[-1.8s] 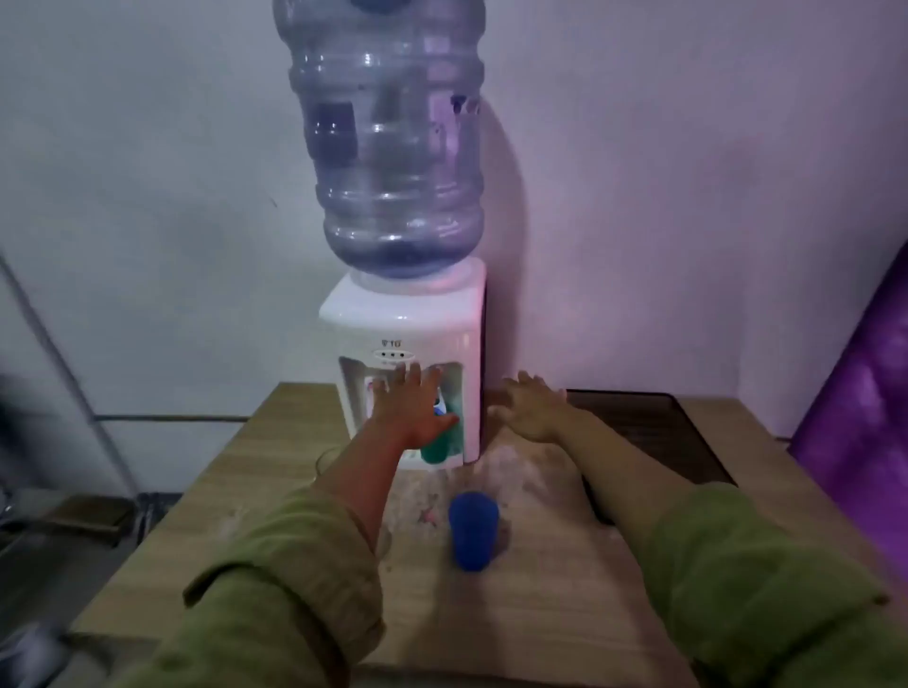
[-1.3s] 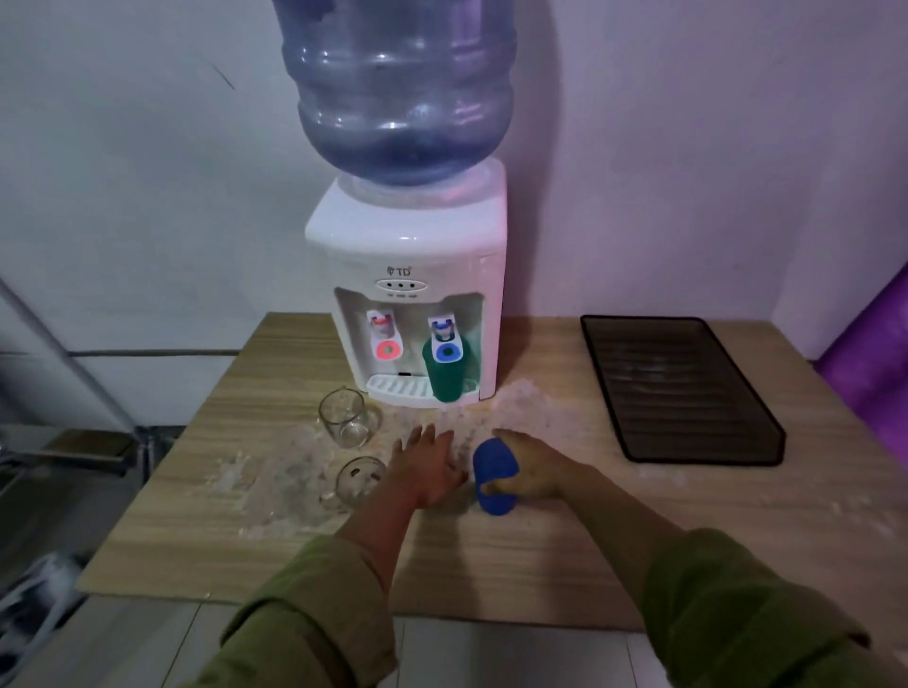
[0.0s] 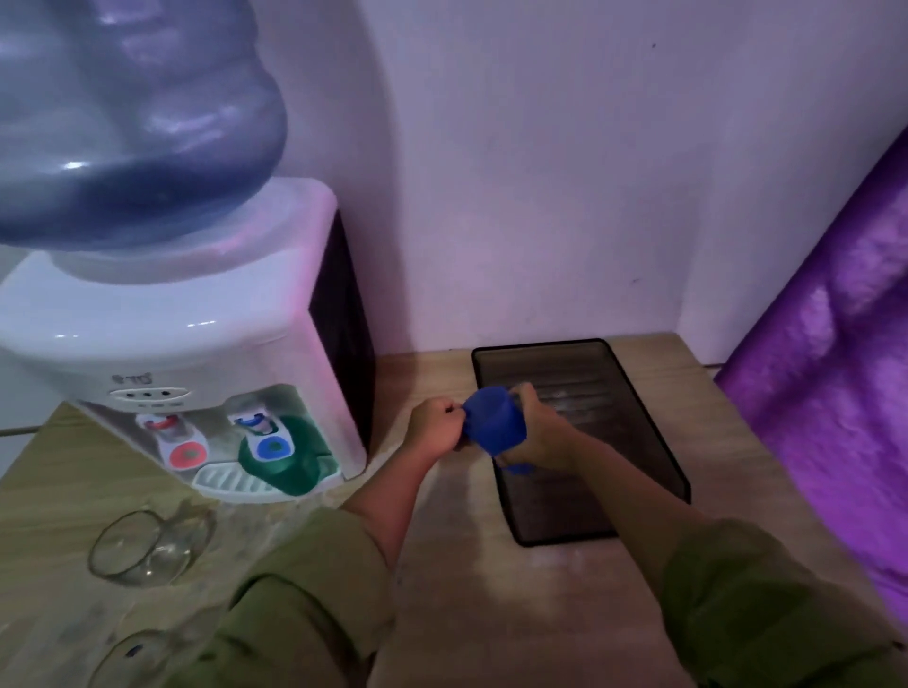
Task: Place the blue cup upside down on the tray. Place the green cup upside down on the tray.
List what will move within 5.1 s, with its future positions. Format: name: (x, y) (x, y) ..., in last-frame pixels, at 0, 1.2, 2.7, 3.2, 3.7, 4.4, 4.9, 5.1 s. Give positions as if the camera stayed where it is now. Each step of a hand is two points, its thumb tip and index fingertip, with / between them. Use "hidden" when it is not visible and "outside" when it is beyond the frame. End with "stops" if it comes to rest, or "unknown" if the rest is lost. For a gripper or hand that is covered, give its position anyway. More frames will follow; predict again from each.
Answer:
blue plastic cup: (495, 423) (509, 366) stops
green plastic cup: (284, 461) (284, 461) (284, 463) (296, 472) (380, 481) (558, 407) (587, 373) (587, 371)
left hand: (454, 412)/(466, 423) (483, 414)/(479, 403) (308, 490)/(266, 463) (322, 493)/(277, 482) (393, 505)/(361, 483) (572, 408)/(530, 380) (601, 367)/(583, 321) (600, 370)/(581, 332)
right hand: (498, 464)/(507, 400) (505, 370)/(508, 332) (399, 545)/(415, 498) (398, 541)/(418, 495) (454, 488)/(464, 450) (614, 418)/(625, 386) (628, 431)/(628, 389) (628, 432)/(630, 390)

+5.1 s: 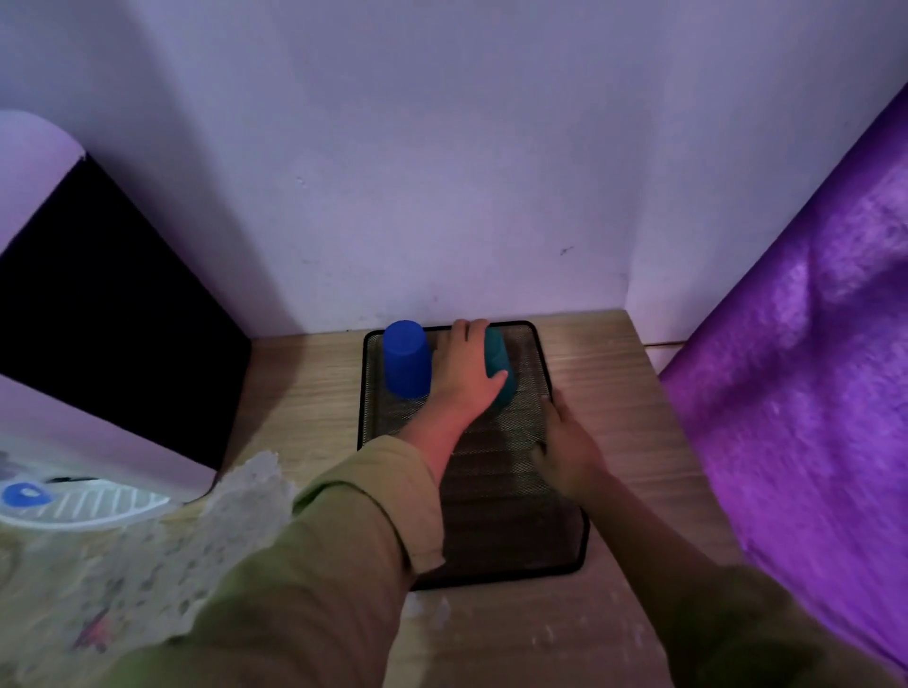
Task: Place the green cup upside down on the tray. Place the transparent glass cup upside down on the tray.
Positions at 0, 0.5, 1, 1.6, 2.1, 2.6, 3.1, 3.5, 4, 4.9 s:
glass mug with blue dots: outside outside outside outside outside (205, 580) (362, 482) (425, 433) (420, 440) (426, 447)
left hand: (503, 370)/(485, 319) (492, 387)/(469, 333) (310, 518)/(298, 477) outside outside (144, 605)/(151, 559) (306, 471)/(318, 473) (360, 510)/(356, 476) (351, 527)/(356, 490) outside
right hand: (534, 446)/(545, 390) (525, 451)/(535, 396) (393, 514)/(405, 471) (215, 682)/(248, 582) (221, 675)/(254, 574) (168, 669)/(216, 550) (336, 531)/(365, 465) (404, 474)/(435, 409) (404, 478)/(430, 408) (204, 655)/(238, 556)

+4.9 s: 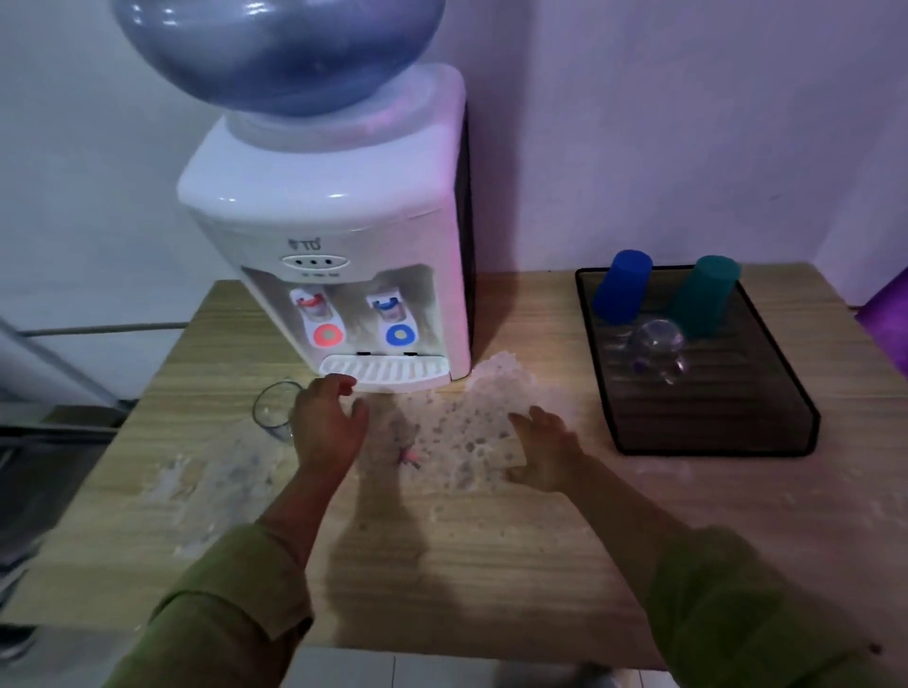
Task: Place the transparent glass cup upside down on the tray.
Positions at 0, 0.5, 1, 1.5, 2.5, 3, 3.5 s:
plain clear glass cup: (281, 411) (296, 408) (439, 417) (631, 408) (724, 354) (722, 346) (725, 346)
left hand: (357, 405)/(350, 388) (316, 410)/(275, 385) (449, 418)/(410, 388) (618, 378)/(607, 384) (615, 381)/(600, 357) (606, 384)/(599, 361) (609, 387)/(599, 360)
right hand: (502, 473)/(510, 414) (506, 488)/(508, 425) (507, 472)/(509, 398) (623, 457)/(635, 389) (722, 366)/(750, 336) (708, 345)/(729, 341) (703, 340)/(731, 347)

